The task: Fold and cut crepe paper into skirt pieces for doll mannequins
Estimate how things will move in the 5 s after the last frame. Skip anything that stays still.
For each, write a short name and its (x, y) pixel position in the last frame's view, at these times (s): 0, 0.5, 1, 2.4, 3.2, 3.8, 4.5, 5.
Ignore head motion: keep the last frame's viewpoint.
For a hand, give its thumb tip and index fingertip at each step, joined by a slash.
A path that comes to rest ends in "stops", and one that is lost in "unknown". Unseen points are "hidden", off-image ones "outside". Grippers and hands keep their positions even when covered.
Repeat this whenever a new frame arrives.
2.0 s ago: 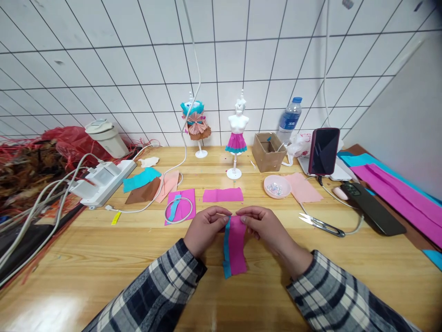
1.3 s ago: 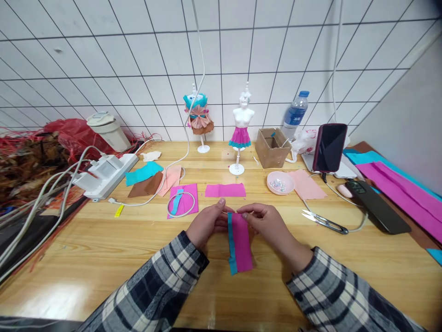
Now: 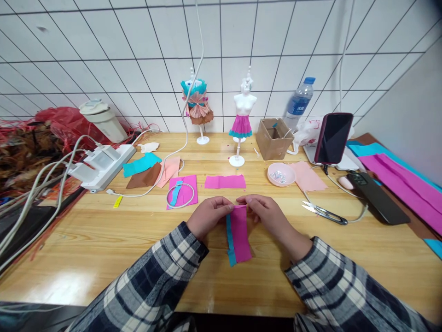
magenta and blue layered crepe strip: (238, 235) (241, 237) (244, 236) (244, 240) (239, 198) (243, 195) (254, 249) (234, 237)
left hand: (238, 207)/(234, 211) (241, 210)/(237, 212) (239, 209)/(237, 213) (238, 211)/(238, 215) (244, 230)/(242, 218) (244, 222)/(242, 220) (226, 211)/(236, 208) (231, 209)/(231, 211)
right hand: (247, 199)/(239, 203) (240, 207)/(239, 210) (242, 205)/(243, 209) (239, 210)/(238, 210) (248, 217)/(245, 218) (250, 216)/(247, 216) (236, 223)/(232, 222) (237, 211)/(235, 203)

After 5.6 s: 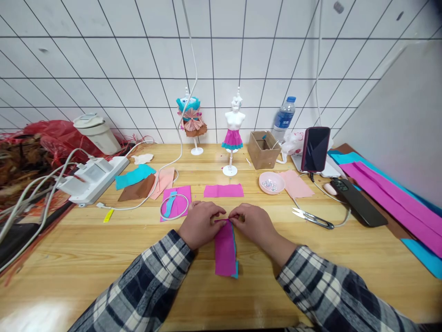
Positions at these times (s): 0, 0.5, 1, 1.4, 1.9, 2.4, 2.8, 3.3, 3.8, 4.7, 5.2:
magenta and blue layered crepe strip: (226, 249) (226, 249) (226, 249) (227, 248) (224, 245) (227, 227) (229, 208) stops
left hand: (224, 220)/(225, 216) (219, 219)/(222, 224) (217, 227)/(221, 229) (221, 224)/(223, 229) (225, 219)/(223, 222) (226, 221)/(224, 214) (225, 221)/(224, 214) (227, 223)/(228, 227) (224, 221)/(226, 223) (222, 220)/(220, 221) (220, 219)/(217, 210)
right hand: (233, 219)/(230, 218) (234, 221)/(233, 224) (236, 227)/(233, 227) (231, 219)/(232, 219) (231, 219)/(231, 216) (237, 209)/(235, 210) (236, 220)/(236, 222) (236, 227)/(234, 218) (237, 220)/(236, 222) (236, 221)/(238, 224) (238, 221)/(234, 215)

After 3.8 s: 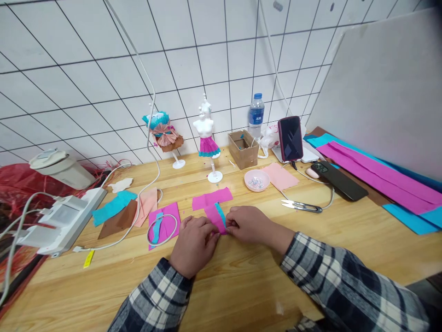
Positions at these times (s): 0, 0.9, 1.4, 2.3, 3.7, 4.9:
magenta and blue layered crepe strip: (216, 218) (218, 219) (219, 220) (219, 221) (245, 214) (278, 247)
white mannequin with magenta skirt: (208, 145) (208, 145) (208, 145) (208, 145) (208, 145) (197, 187)
left hand: (216, 233)/(219, 235) (214, 232)/(214, 233) (213, 231)/(209, 223) (217, 229)/(217, 226) (209, 191)/(204, 180) (196, 170)/(199, 168)
right hand: (230, 228)/(230, 230) (230, 230)/(233, 231) (231, 229)/(226, 224) (230, 234)/(230, 234) (251, 201)/(250, 206) (293, 273)/(286, 276)

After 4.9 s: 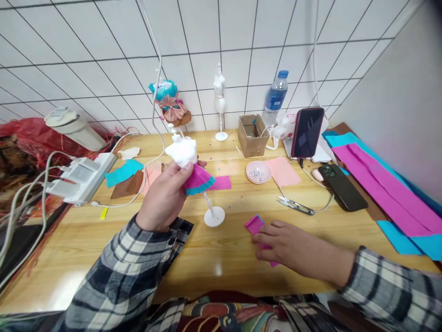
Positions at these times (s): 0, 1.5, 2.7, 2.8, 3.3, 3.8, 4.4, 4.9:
magenta and blue layered crepe strip: (261, 237) (222, 190) (190, 190) (191, 189) (201, 182) (202, 176) (245, 205) (245, 176)
white mannequin with magenta skirt: (195, 176) (205, 193) (175, 203) (174, 201) (195, 191) (197, 181) (184, 140) (198, 134)
left hand: (195, 162)/(199, 158) (218, 196)/(221, 172) (163, 192)/(176, 168) (165, 188)/(175, 166) (193, 181)/(200, 163) (211, 172)/(203, 165) (193, 128)/(186, 127) (209, 126)/(196, 111)
right hand: (268, 260)/(261, 260) (215, 200)/(219, 175) (209, 177)/(213, 174) (210, 176)/(213, 174) (218, 167)/(221, 169) (213, 160)/(207, 163) (248, 192)/(248, 208) (235, 208)/(238, 223)

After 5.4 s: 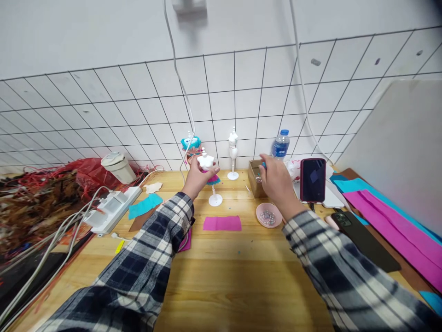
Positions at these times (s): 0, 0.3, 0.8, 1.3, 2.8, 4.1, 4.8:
magenta and blue layered crepe strip: (258, 190) (258, 176) stops
large folded magenta crepe sheet: (186, 240) (186, 240) (186, 240) (169, 242) (209, 253) (198, 239) (188, 190)
white looped charging cable: (184, 240) (184, 240) (175, 239) (148, 229) (155, 229) stops
small blue crepe scrap: (170, 239) (170, 239) (173, 233) hidden (152, 243) stops
left hand: (220, 169)/(209, 156) (212, 171)/(202, 153) (181, 252)/(181, 251) (155, 236)/(156, 235) (207, 244)/(211, 234) (201, 240)/(204, 237) (186, 185)/(182, 188)
right hand: (263, 168)/(261, 158) (244, 204)/(237, 193) (216, 233)/(214, 226) (190, 242)/(191, 245) (222, 246)/(224, 243) (228, 214)/(229, 218) (222, 182)/(223, 188)

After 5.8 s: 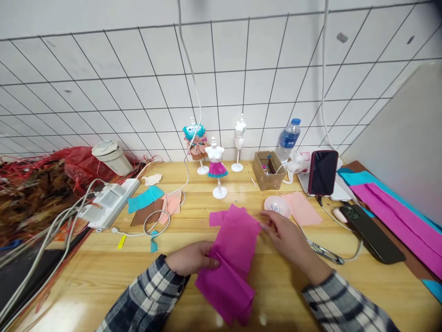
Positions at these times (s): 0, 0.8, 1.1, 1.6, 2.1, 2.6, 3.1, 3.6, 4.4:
large folded magenta crepe sheet: (230, 263) (229, 268) (228, 272) (231, 271) (229, 272) (227, 273) (228, 267) (229, 266) (232, 272)
black-handled thread snips: (325, 252) (325, 252) (325, 252) (318, 243) (293, 270) (263, 271) (255, 271) (253, 272) hidden
left hand: (226, 267)/(233, 266) (226, 268)/(231, 254) (228, 261)/(230, 256) (231, 263)/(230, 252) (229, 263)/(228, 248) (225, 263)/(223, 245) (226, 261)/(225, 240) (227, 263)/(224, 235) (231, 265)/(228, 242)
right hand: (262, 225)/(261, 216) (269, 238)/(270, 240) (274, 237)/(271, 228) (308, 241)/(303, 233) (287, 270)/(279, 266) (254, 254)/(254, 279) (252, 258)/(249, 279) (251, 263)/(255, 283) (249, 267)/(252, 284)

